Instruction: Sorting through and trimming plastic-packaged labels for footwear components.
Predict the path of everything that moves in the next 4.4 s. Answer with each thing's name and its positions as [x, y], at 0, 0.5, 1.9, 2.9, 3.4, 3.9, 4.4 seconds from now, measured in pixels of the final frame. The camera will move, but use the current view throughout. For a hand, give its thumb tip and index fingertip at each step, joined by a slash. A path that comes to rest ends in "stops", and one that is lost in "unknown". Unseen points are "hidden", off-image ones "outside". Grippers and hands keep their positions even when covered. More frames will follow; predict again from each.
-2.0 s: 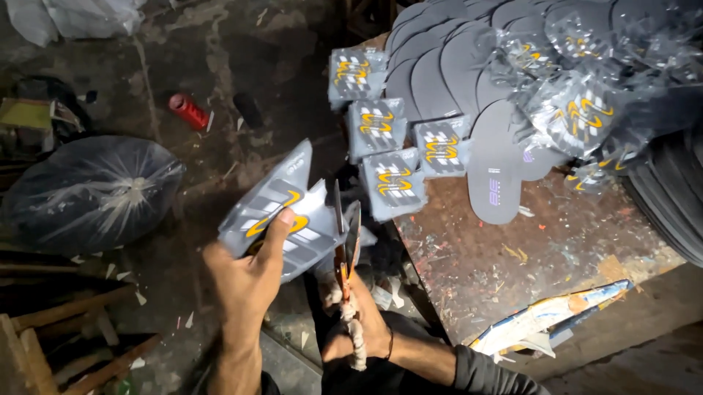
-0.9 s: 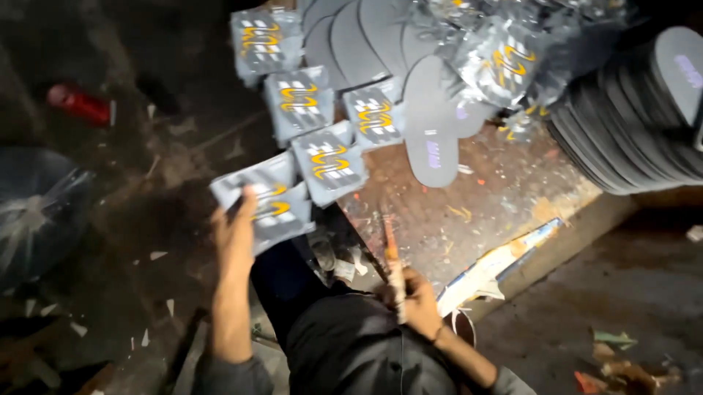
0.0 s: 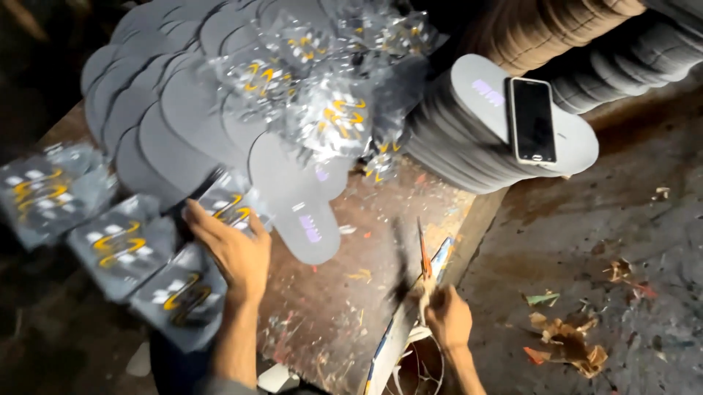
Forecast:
large scissors with cloth-wrapped handles: [425, 269] [422, 242] stops
stack of trimmed grey-and-yellow labels: [228, 206] [231, 228] stops
loose pile of clear plastic labels: [333, 115] [333, 115] [343, 296] [314, 321] [324, 320] [316, 337] outside
left hand: [251, 212]/[189, 204] [296, 160]/[248, 136] [339, 270]/[344, 266] [296, 298]/[283, 284] [308, 344]/[293, 325] [257, 382]/[266, 344] outside/[241, 351]
right hand: [427, 303]/[438, 298] [365, 226]/[368, 198] [334, 364]/[338, 310] [361, 316]/[379, 274] [376, 353]/[381, 327] [323, 345]/[328, 330] outside

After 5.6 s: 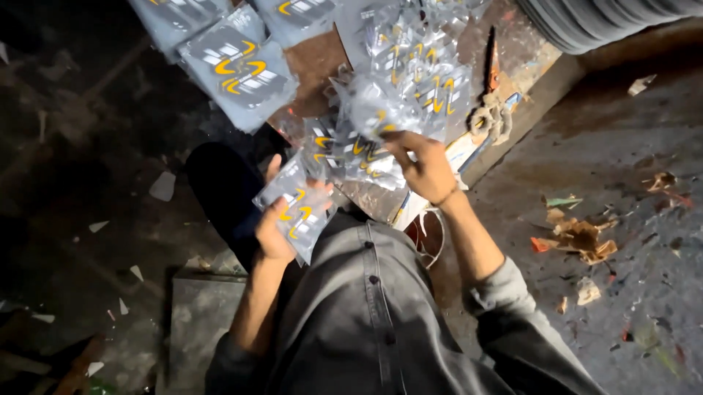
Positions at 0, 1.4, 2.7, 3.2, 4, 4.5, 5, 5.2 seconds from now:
stack of untrimmed plastic labels: [297, 208] [296, 222] [309, 225] [312, 233] [308, 236] [294, 231] [292, 221] [295, 221]
left hand: [280, 203]/[277, 158] [276, 219]/[285, 168] [284, 225]/[320, 163] [287, 225]/[332, 168] [278, 224]/[327, 171] [260, 220]/[310, 161] [244, 208]/[285, 155] [246, 219]/[295, 155]
right hand: [400, 142]/[395, 133] [416, 142]/[416, 139] [373, 187]/[374, 187] [388, 200]/[362, 195] [414, 175]/[400, 180] [389, 193]/[371, 195] [393, 166]/[412, 145] [340, 264]/[335, 158]

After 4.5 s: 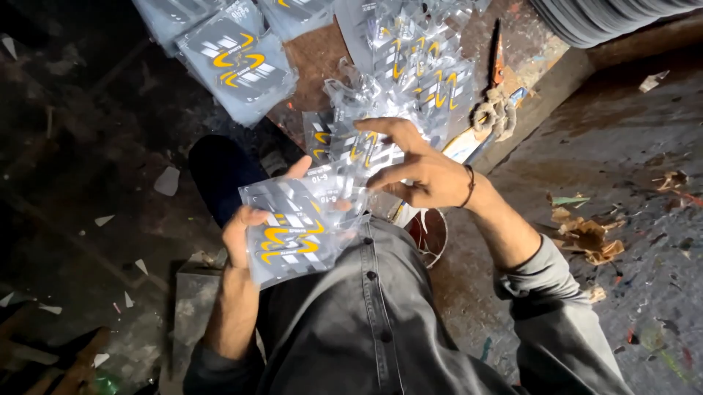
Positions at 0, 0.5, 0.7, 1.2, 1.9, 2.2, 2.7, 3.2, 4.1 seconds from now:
stack of untrimmed plastic labels: [294, 228] [293, 218] [295, 219] [301, 227] [281, 225] [262, 222] [282, 213] [295, 200] [276, 214]
left hand: [260, 217]/[312, 158] [244, 205]/[287, 152] [246, 216]/[298, 153] [267, 228]/[305, 190] [268, 236]/[274, 166] [250, 231]/[246, 161] [274, 225]/[271, 161] [307, 229]/[271, 157] [241, 207]/[267, 154]
right hand: [391, 192]/[373, 193] [396, 165]/[416, 144] [340, 263]/[337, 155] [334, 263]/[286, 193] [368, 181]/[375, 149] [430, 147]/[428, 133] [328, 225]/[331, 209] [391, 190]/[392, 180] [364, 200]/[376, 188]

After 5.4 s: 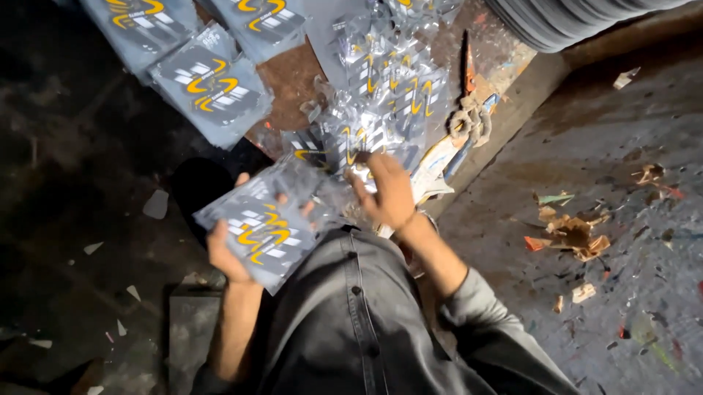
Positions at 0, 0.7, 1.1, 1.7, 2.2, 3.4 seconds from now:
stack of untrimmed plastic labels: [261, 227] [273, 225] [280, 234] [257, 233] [262, 228] [291, 202]
left hand: [229, 225]/[253, 177] [251, 225]/[253, 172] [268, 244]/[279, 174] [194, 241]/[237, 177] [244, 238]/[246, 175] [282, 240]/[259, 173]
right hand: [347, 191]/[352, 173] [387, 179]/[386, 156] [303, 282]/[291, 235] [393, 178]/[392, 176] [330, 218]/[334, 206] [316, 238]/[305, 215]

